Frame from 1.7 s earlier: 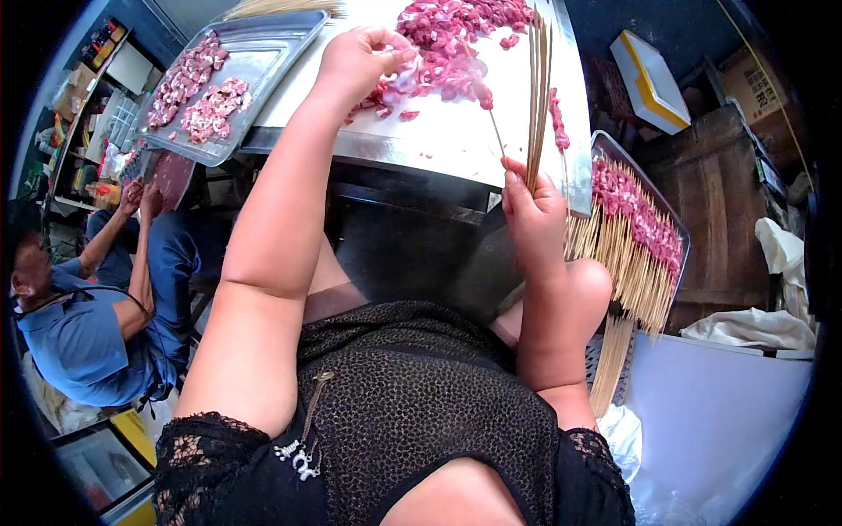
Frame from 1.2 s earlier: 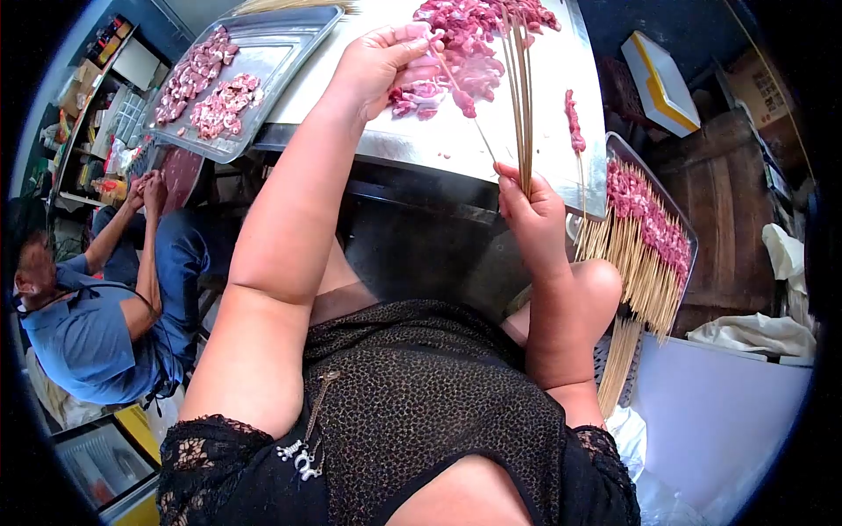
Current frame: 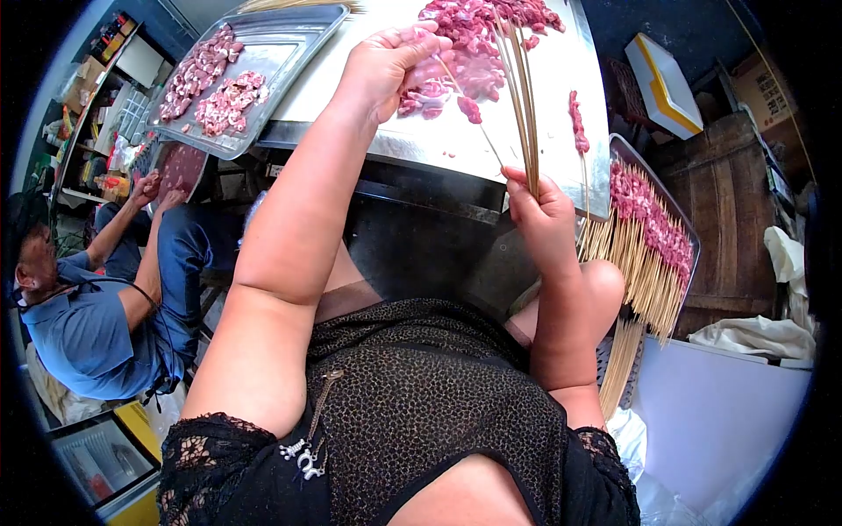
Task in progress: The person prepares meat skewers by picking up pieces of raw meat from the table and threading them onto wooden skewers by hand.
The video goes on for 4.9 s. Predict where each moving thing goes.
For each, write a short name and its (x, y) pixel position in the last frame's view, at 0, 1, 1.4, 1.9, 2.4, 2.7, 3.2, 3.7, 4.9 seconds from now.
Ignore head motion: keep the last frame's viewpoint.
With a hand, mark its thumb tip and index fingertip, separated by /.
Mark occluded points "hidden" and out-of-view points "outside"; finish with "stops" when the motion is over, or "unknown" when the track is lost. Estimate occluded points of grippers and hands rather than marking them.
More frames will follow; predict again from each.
bundle of wooden skewers: (526, 121) (522, 115) (535, 112) (546, 117) (590, 128) (589, 131) (588, 131) (578, 130) (528, 128)
wooden skewer with meat: (472, 113) (471, 106) (485, 112) (497, 129) (544, 114) (543, 116) (541, 119) (533, 120) (479, 131)
piece of raw meat: (430, 39) (446, 47) (476, 72) (496, 107) (544, 97) (544, 100) (540, 103) (532, 105) (476, 123)
piece of raw meat: hidden hidden hidden hidden hidden hidden (448, 91) (444, 102) (436, 40)
left hand: (433, 37)/(435, 28) (441, 40)/(456, 42) (468, 61)/(481, 63) (496, 93)/(507, 102) (459, 53)/(454, 49) (471, 90)/(460, 82) (434, 96)/(442, 91) (437, 111)/(441, 104) (433, 45)/(447, 46)
right hand: (512, 185)/(504, 172) (500, 175)/(493, 161) (500, 172)/(488, 160) (508, 170)/(501, 158) (548, 169)/(541, 155) (547, 174)/(540, 159) (550, 174)/(540, 160) (543, 175)/(533, 162) (509, 188)/(498, 176)

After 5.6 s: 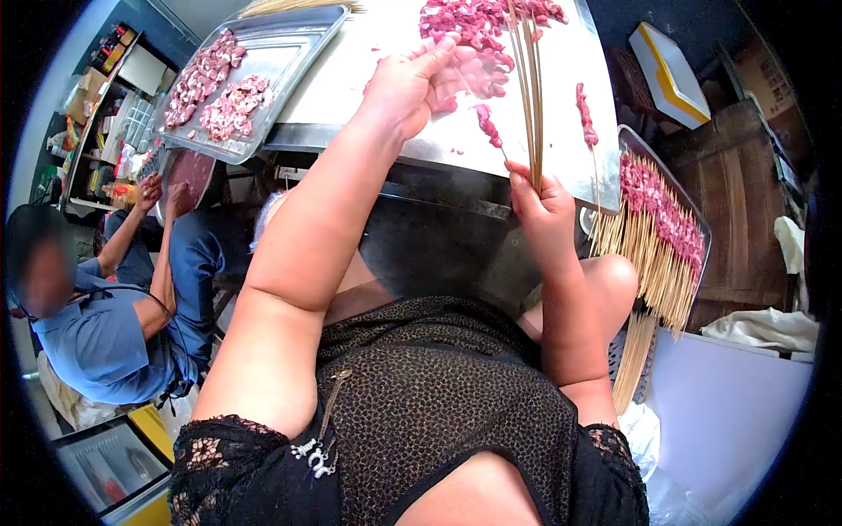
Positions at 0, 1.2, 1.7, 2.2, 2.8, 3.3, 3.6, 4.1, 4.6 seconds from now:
bundle of wooden skewers: (533, 116) (537, 113) (539, 115) (537, 126) (574, 136) (645, 111) (574, 90) (540, 126) (539, 130)
wooden skewer with meat: (487, 124) (487, 121) (486, 105) (489, 112) (526, 113) (575, 124) stops
piece of raw meat: (446, 42) (470, 50) (469, 48) (486, 79) (525, 85) (562, 92) stops
piece of raw meat: hidden hidden hidden hidden hidden hidden (447, 103) (435, 48) (416, 31)
left hand: (446, 45)/(463, 47) (458, 45)/(480, 47) (443, 40)/(475, 47) (447, 44)/(475, 47) (451, 35)/(495, 59) (458, 71)/(458, 64) (442, 105)/(435, 98) (437, 46)/(451, 51) (419, 34)/(429, 35)
right hand: (515, 177)/(507, 165) (507, 174)/(498, 160) (513, 175)/(503, 163) (507, 194)/(496, 181) (533, 197)/(527, 184) (608, 173)/(593, 161) (564, 148)/(546, 153) (531, 180)/(516, 178) (521, 185)/(515, 175)

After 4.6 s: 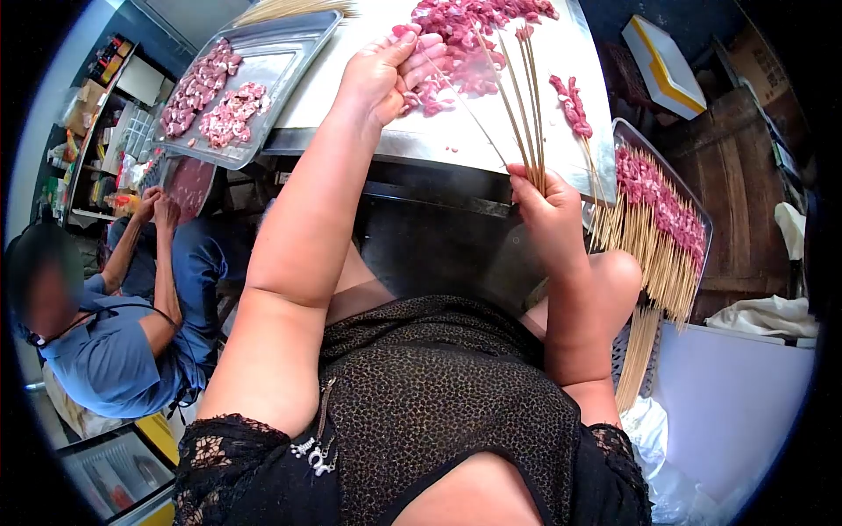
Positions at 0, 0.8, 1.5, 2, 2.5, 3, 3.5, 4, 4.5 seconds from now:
bundle of wooden skewers: (531, 125) (522, 122) (527, 121) (550, 119) (533, 122) (518, 125) (523, 125) (524, 116) (517, 115)
wooden skewer with meat: (474, 116) (470, 110) (474, 114) (499, 97) (480, 108) (458, 111) stops
piece of raw meat: (407, 33) (424, 45) (429, 44) (474, 49) (449, 63) (448, 96) stops
strip of raw meat: hidden hidden hidden hidden (418, 60) (396, 45) (391, 41) (407, 49) (412, 48)
left hand: (409, 36)/(419, 36) (424, 42)/(444, 45) (422, 42)/(440, 43) (448, 102)/(440, 98) (402, 39)/(412, 43) (404, 41)/(404, 36) (396, 37)/(389, 27) (406, 45)/(406, 35) (425, 51)/(430, 46)
right hand: (516, 180)/(510, 171) (509, 175)/(506, 167) (515, 176)/(511, 166) (526, 162)/(520, 151) (515, 175)/(509, 166) (505, 180)/(500, 172) (509, 179)/(504, 172) (509, 179)/(505, 171) (499, 179)/(496, 171)

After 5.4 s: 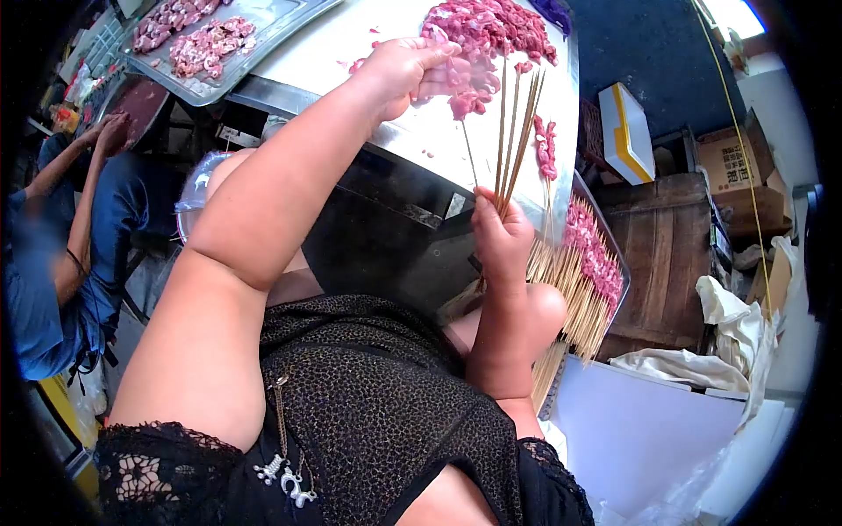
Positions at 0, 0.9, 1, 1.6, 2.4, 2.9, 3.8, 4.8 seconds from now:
bundle of wooden skewers: (513, 147) (514, 146) (514, 145) (507, 146) (517, 139) (541, 154) (535, 154) (565, 168)
wooden skewer with meat: (464, 129) (464, 124) (463, 121) (462, 120) (477, 127) (500, 131) (490, 132) (531, 141)
piece of raw meat: (459, 108) (459, 101) (458, 102) (460, 101) (485, 125) (500, 141) (490, 145) (530, 151)
strip of raw meat: (445, 50) (451, 46) (449, 45) (462, 63) (482, 95) (501, 105) (491, 111) (535, 117)
left hand: (447, 44)/(457, 55) (452, 44)/(464, 51) (448, 40)/(459, 47) (454, 53)/(473, 60) (489, 81)/(498, 108) (367, 83)/(365, 75) (403, 51)/(418, 34) (433, 87)/(435, 87)
right hand: (480, 199)/(479, 190) (479, 195)/(476, 184) (478, 195)/(473, 187) (471, 193)/(467, 183) (478, 182)/(472, 171) (501, 191)/(494, 181) (495, 193)/(489, 186) (526, 199)/(520, 187)

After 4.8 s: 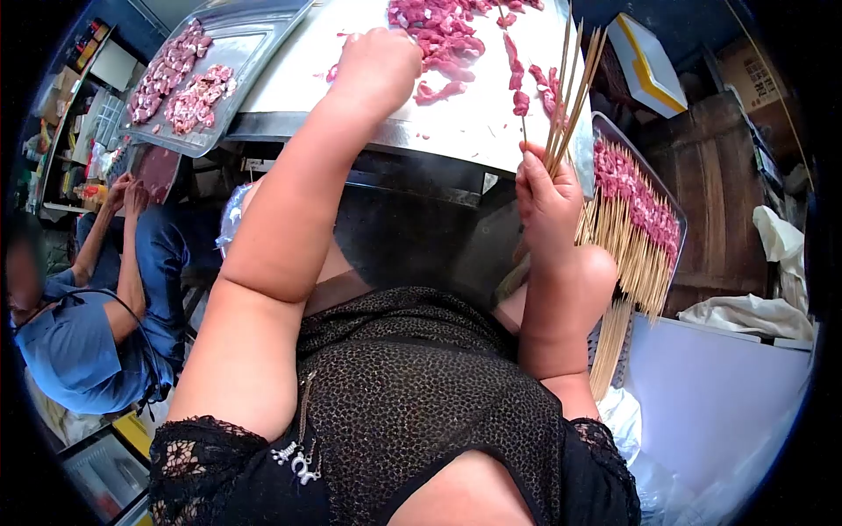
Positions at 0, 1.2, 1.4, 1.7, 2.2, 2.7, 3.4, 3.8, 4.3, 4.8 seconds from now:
bundle of wooden skewers: (566, 112) (562, 114) (562, 113) (557, 112) (535, 108) (534, 110) (524, 109) (507, 111) (512, 107) (518, 104)
wooden skewer with meat: (518, 92) (515, 92) (516, 92) (511, 91) (483, 100) (482, 98) (468, 101) (455, 106) (458, 108) (456, 99)
piece of raw meat: (521, 104) (517, 105) (519, 103) (514, 104) (488, 113) (488, 109) (476, 114) (465, 119) (470, 122) (465, 112)
strip of raw meat: (514, 66) (510, 68) (512, 66) (506, 67) (475, 82) (473, 82) (459, 88) (446, 95) (450, 98) (449, 89)
piece of raw meat: hidden hidden hidden (435, 50) (425, 15) (414, 24) (388, 27) (394, 25) stops
left hand: (404, 69)/(407, 68) (402, 32)/(417, 28) (394, 37)/(410, 33) (428, 52)/(411, 48) (412, 14)/(431, 19) (415, 29)/(421, 17) (376, 10)/(393, 11) (388, 17)/(390, 5) (388, 23)/(396, 11) (410, 31)/(417, 23)
right hand: (531, 156)/(523, 145) (530, 158)/(520, 147) (530, 156)/(522, 147) (525, 155)/(518, 145) (508, 162)/(500, 154) (507, 161)/(501, 150) (498, 166)/(496, 154) (490, 169)/(488, 158) (500, 168)/(496, 159) (490, 164)/(483, 155)

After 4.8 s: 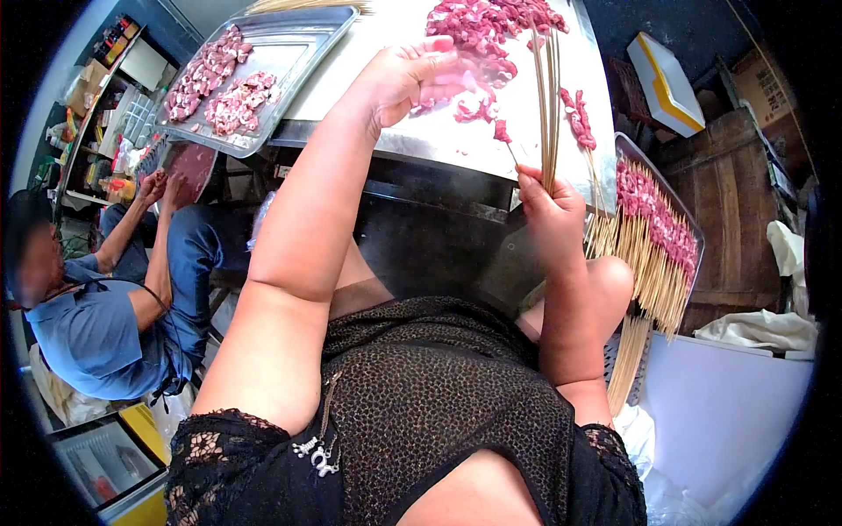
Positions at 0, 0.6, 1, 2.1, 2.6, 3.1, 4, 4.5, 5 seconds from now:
bundle of wooden skewers: (549, 125) (542, 127) (542, 124) (533, 143) (588, 130) (651, 132) (595, 142) (582, 137) (621, 126)
wooden skewer with meat: (493, 118) (494, 123) (494, 120) (483, 127) (538, 107) (568, 133) (538, 115) (530, 111) (564, 134)
piece of raw meat: (501, 131) (500, 136) (499, 132) (489, 139) (544, 122) hidden hidden hidden hidden
piece of raw meat: (442, 47) (454, 47) (472, 63) (479, 82) (525, 58) (552, 102) (519, 70) (516, 62) (549, 100)
left hand: (454, 54)/(459, 47) (446, 44)/(462, 45) (466, 59)/(485, 58) (467, 59)/(486, 82) (420, 28)/(452, 48) (431, 26)/(448, 34) (543, 113)/(551, 134) (535, 114)/(548, 121) (475, 107)/(472, 96)
right hand: (523, 180)/(516, 171) (524, 183)/(520, 173) (518, 181)/(511, 171) (504, 186)/(494, 180) (552, 180)/(549, 167) (617, 173)/(615, 162) (562, 203)/(562, 197) (546, 198)/(540, 191) (603, 179)/(583, 180)

